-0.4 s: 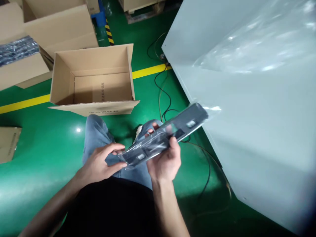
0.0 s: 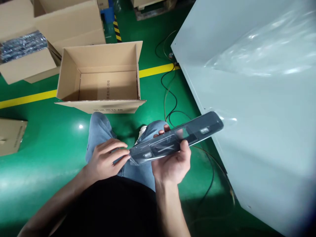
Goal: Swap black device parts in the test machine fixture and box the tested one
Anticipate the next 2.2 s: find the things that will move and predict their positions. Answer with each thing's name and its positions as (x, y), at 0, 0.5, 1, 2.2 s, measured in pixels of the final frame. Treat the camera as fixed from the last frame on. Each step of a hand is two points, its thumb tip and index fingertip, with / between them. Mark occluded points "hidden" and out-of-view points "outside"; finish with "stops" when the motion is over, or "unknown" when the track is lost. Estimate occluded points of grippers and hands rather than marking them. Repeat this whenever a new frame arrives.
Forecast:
black device part in clear plastic sleeve: (175, 138) (168, 142) (140, 148) (153, 156)
left hand: (129, 154)/(130, 153) (126, 148)/(129, 138) (135, 144)/(136, 144) (149, 163)/(156, 162)
right hand: (186, 138)/(177, 128) (167, 144)/(166, 130) (167, 161)/(195, 139) (153, 170)/(149, 162)

